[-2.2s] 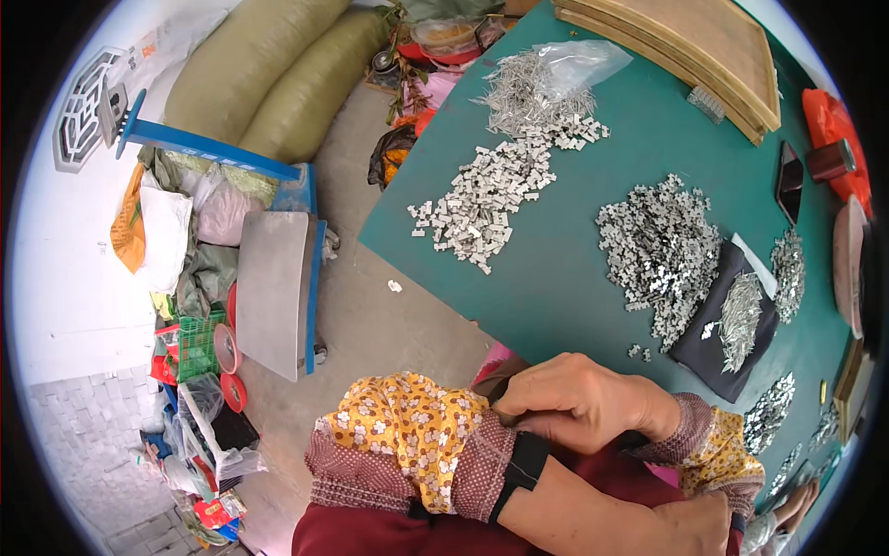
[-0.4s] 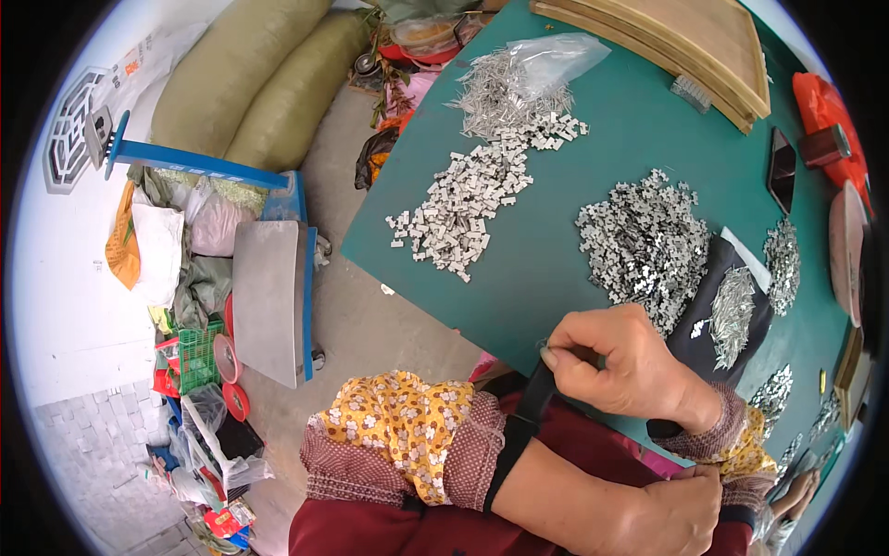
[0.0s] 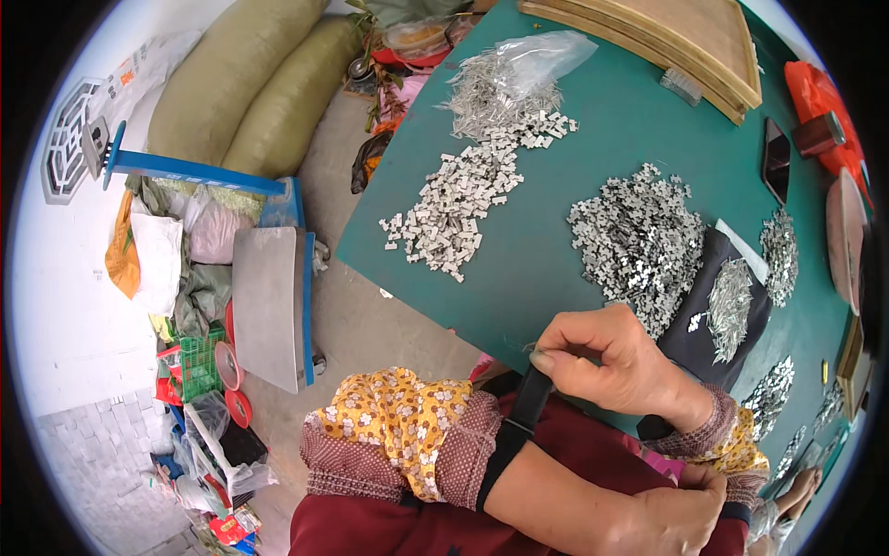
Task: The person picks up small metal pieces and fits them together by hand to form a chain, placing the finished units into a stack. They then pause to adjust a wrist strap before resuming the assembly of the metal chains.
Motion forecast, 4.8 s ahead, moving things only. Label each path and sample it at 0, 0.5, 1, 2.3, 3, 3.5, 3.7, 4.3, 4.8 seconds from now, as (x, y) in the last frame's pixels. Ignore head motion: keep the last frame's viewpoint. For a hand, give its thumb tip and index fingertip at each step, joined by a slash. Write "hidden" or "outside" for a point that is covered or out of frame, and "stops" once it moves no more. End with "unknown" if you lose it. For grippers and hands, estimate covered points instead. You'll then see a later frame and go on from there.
left hand: (663, 539)/(682, 523) (653, 544)/(669, 531) (645, 542)/(657, 532) (650, 528)/(658, 521) (675, 505)/(680, 500) (679, 496)/(678, 495) (693, 480)/(678, 481) (545, 109)/(551, 116) (579, 167)/(578, 167)
right hand: (541, 363)/(547, 371) (511, 419)/(502, 391) (515, 426)/(504, 391) (522, 416)/(505, 416) (531, 392)/(516, 386) (538, 390)/(530, 384) (551, 384)/(539, 375) (551, 315)/(544, 318) (566, 335)/(554, 344)

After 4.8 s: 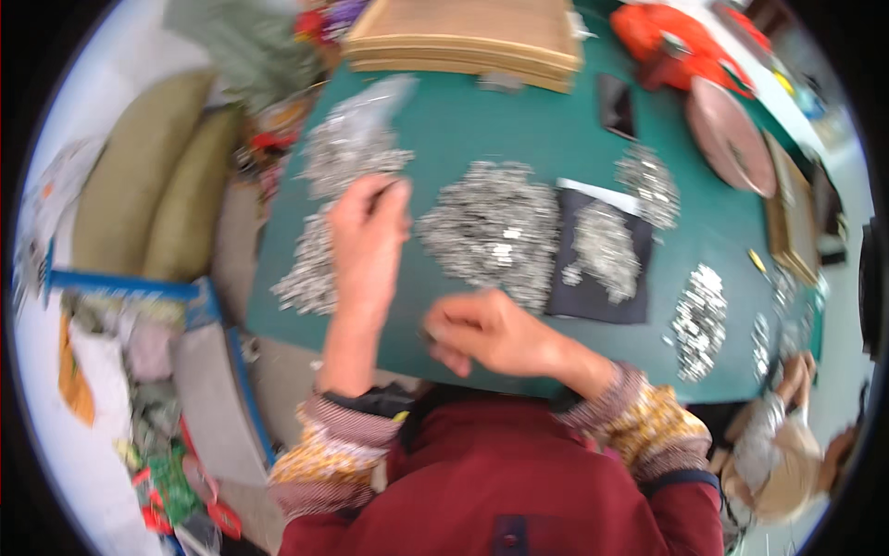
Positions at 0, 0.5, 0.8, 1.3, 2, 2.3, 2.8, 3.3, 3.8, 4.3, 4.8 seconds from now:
left hand: (405, 187)/(406, 187) (529, 271)/(531, 266) (558, 275)/(560, 270) (641, 371)/(643, 344) (597, 203)/(598, 203) (531, 186)/(534, 186) (509, 201)/(511, 204) (481, 223)/(485, 224) (652, 447)/(667, 429) (651, 464)/(659, 451) (645, 475)/(659, 459)
right hand: (438, 326)/(435, 339) (605, 228)/(588, 238) (641, 239)/(616, 247) (668, 221)/(642, 236) (646, 299)/(627, 303) (472, 407)/(470, 394) (433, 423)/(446, 410) (451, 389)/(456, 384) (445, 414)/(428, 413) (439, 420)/(415, 420) (436, 419)/(417, 420)

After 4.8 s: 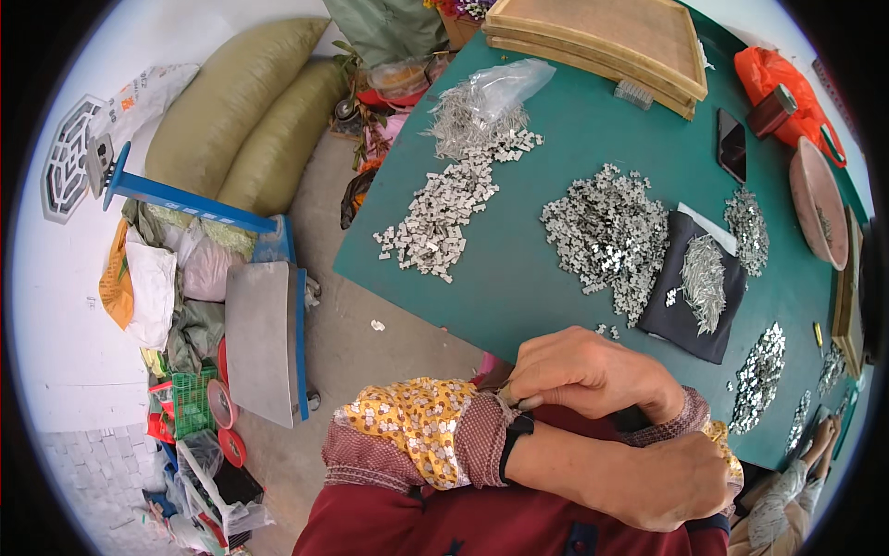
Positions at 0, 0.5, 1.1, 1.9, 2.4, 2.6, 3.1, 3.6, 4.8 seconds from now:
small flat metal link piece: hidden hidden hidden hidden hidden hidden hidden (454, 277) (513, 315)
left hand: (688, 504)/(706, 491) (702, 491)/(705, 479) (701, 454)/(690, 453) (720, 434)/(721, 427) (717, 430)/(714, 420) (708, 421)/(701, 409) (448, 270)/(446, 262) (453, 286)/(449, 274) (507, 318)/(508, 310)
right hand: (527, 403)/(510, 401) (545, 400)/(532, 396) (570, 372)/(560, 368) (558, 372)/(550, 369) (546, 390)/(531, 379) (572, 343)/(561, 328) (692, 318)/(687, 313) (598, 338)/(606, 329) (585, 332)/(588, 329)

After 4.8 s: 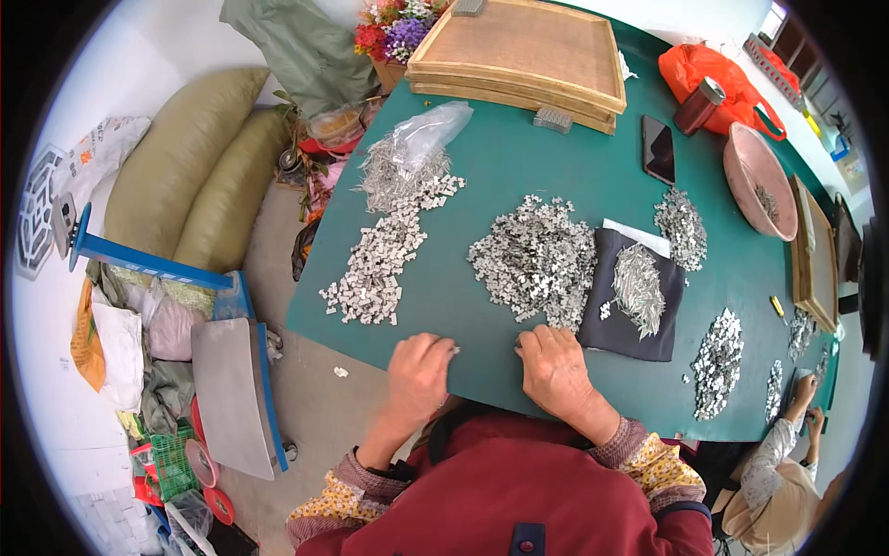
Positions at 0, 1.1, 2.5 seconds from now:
small flat metal link piece: (456, 349) (481, 330) (515, 306)
left hand: (450, 353)/(449, 345) (479, 331)/(484, 320) (518, 313)/(518, 299)
right hand: (527, 355)/(529, 352) (526, 337)/(529, 333) (530, 307)/(532, 306)

